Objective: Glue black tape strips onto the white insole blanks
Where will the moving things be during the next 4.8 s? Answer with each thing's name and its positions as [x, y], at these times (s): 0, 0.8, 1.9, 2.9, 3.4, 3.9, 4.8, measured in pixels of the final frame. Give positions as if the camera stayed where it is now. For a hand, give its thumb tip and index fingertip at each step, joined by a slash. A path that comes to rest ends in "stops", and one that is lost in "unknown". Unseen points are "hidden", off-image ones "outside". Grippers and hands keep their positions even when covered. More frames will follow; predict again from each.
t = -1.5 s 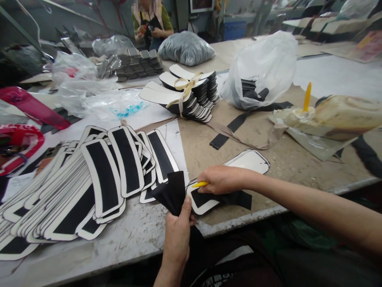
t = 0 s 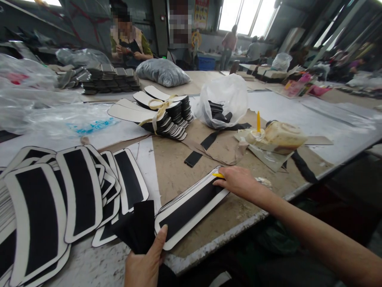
yellow-handled glue brush: [230, 178] [241, 187] [246, 190] [250, 197] [251, 198] [253, 210] [256, 211]
bunch of black tape strips: [138, 229] [139, 229] [143, 228] [146, 229] [145, 230] [146, 228] [114, 255]
white insole blank: [192, 209] [192, 209] [192, 209] [192, 209] [192, 209] [200, 209] [200, 219]
black tape strip: [192, 207] [195, 206] [197, 205] [197, 205] [197, 205] [200, 205] [204, 205]
left hand: [166, 222]/[160, 230] [166, 222]/[160, 229] [167, 225]/[164, 232] [169, 229]/[165, 234] [169, 228]/[164, 234] [170, 227]/[164, 231] [145, 247]/[145, 238]
right hand: [215, 182]/[221, 178] [236, 182]/[228, 177] [232, 180]/[230, 181] [238, 185]/[234, 182] [240, 186]/[236, 188] [236, 182]/[240, 193] [240, 185]/[246, 196]

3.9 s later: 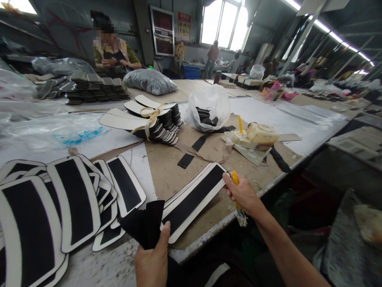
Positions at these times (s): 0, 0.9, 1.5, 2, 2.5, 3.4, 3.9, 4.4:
yellow-handled glue brush: [238, 196] [239, 194] [237, 205] [239, 204] [238, 201] [243, 185] [242, 199] [215, 222]
bunch of black tape strips: [146, 226] [119, 248] [114, 261] [121, 254] [117, 259] [119, 254] [106, 271] outside
white insole blank: [195, 201] [195, 204] [191, 218] [194, 216] [193, 213] [186, 219] [190, 221] [154, 246]
black tape strip: [195, 199] [197, 198] [190, 213] [192, 213] [194, 209] [186, 216] [191, 216] [153, 237]
left hand: [169, 221]/[163, 228] [148, 236]/[146, 232] [148, 247]/[134, 236] [154, 246]/[143, 237] [145, 243]/[134, 233] [154, 237]/[147, 242] [136, 252]/[134, 242] [156, 240]/[153, 235]
right hand: [223, 175]/[227, 184] [225, 175]/[231, 184] [231, 178]/[234, 191] [230, 178]/[232, 188] [224, 185]/[231, 193] [229, 178]/[228, 179] [217, 186]/[223, 193] [193, 212]/[197, 213]

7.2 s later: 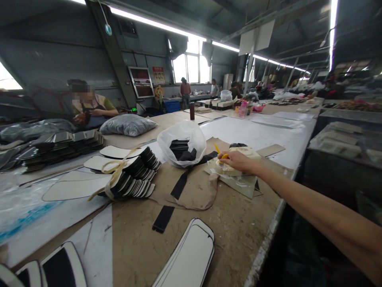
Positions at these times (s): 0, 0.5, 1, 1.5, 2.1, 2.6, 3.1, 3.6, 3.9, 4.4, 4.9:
yellow-handled glue brush: [227, 156] [239, 154] [251, 167] outside [205, 271] outside outside [209, 286] outside outside outside
right hand: [221, 161]/[219, 160] [237, 152]/[236, 153] [250, 162]/[250, 163] outside [201, 273]/[200, 262] outside outside outside/[199, 282] outside outside outside

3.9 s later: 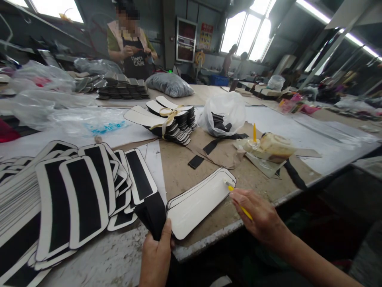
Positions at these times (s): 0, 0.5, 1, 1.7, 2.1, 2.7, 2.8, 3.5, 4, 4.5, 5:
yellow-handled glue brush: [239, 202] [218, 228] [247, 203] [219, 247] [263, 216] [190, 205] [187, 203] [196, 202] [234, 185] [235, 185] [242, 188]
bunch of black tape strips: [153, 215] [152, 215] [135, 237] [175, 257] [143, 258] [147, 221] [147, 219] [151, 214] stops
black tape strip: hidden hidden hidden [205, 231] [243, 192] [197, 220] [196, 217] [197, 212] [199, 204] stops
left hand: [170, 218]/[170, 233] [171, 218]/[169, 233] [152, 229]/[161, 229] [201, 259]/[208, 277] [170, 252]/[169, 254] [167, 221]/[165, 221] [167, 220]/[165, 220] [172, 214]/[169, 216] [176, 214]/[170, 218] stops
right hand: [237, 206]/[227, 198] [220, 232]/[207, 226] [259, 189]/[242, 195] [205, 225]/[207, 236] [243, 197]/[245, 201] [180, 218]/[192, 218] [179, 216]/[188, 215] [191, 214]/[196, 210] [214, 190]/[219, 191] [214, 191]/[218, 190] [223, 190]/[226, 191]

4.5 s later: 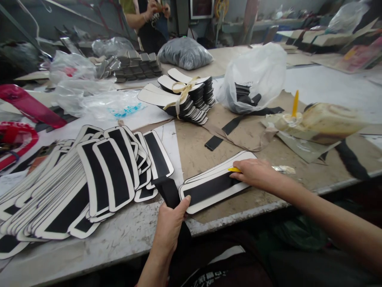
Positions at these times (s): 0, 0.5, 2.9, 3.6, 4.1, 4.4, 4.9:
yellow-handled glue brush: [260, 170] [269, 174] [288, 177] [303, 182] [294, 182] [289, 180] [281, 177]
bunch of black tape strips: [168, 192] [169, 193] [167, 194] [156, 203] [152, 199] [145, 191] [138, 193]
white insole blank: [218, 186] [218, 186] [222, 187] [232, 188] [224, 186] [217, 181] [209, 184]
black tape strip: [215, 187] [217, 188] [220, 187] [233, 183] [225, 182] [218, 177] [210, 180]
left hand: [191, 195]/[186, 198] [192, 196]/[186, 196] [189, 210]/[185, 201] [183, 200]/[175, 201] [174, 200]/[168, 198] [166, 193]/[162, 186] [162, 193]/[158, 193]
right hand: [232, 175]/[237, 173] [243, 175]/[247, 176] [257, 163]/[267, 172] [273, 167]/[272, 170] [266, 166]/[267, 170] unknown

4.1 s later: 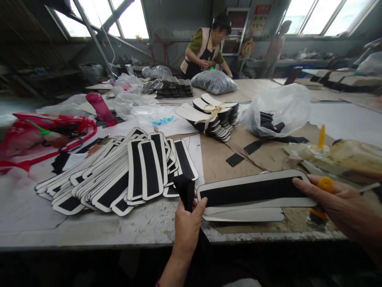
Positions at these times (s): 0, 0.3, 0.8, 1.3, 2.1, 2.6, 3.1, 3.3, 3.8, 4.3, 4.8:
yellow-handled glue brush: [321, 203] [316, 199] [308, 195] [309, 195] [312, 195] [314, 192] [309, 196] [308, 196] [317, 203] [300, 212] [300, 205]
bunch of black tape strips: [186, 193] [183, 184] [179, 184] [181, 186] [179, 187] [181, 185] [176, 189] [176, 185] [181, 185] [183, 191] [180, 191]
white insole blank: [254, 192] [248, 186] [240, 187] [243, 188] [244, 189] [240, 192] [237, 192] [234, 190] [246, 191] [239, 198] [231, 199]
black tape strip: [252, 191] [247, 185] [240, 186] [243, 187] [243, 189] [239, 190] [237, 190] [234, 188] [245, 189] [238, 196] [231, 197]
left hand: [205, 197]/[197, 197] [201, 189]/[194, 185] [199, 188]/[192, 189] [200, 189]/[195, 188] [199, 191]/[196, 193] [202, 193]/[195, 195] [197, 193]/[193, 197] [196, 192]/[193, 197] [197, 187]/[197, 195] [198, 193]/[194, 205] [201, 195]/[194, 206]

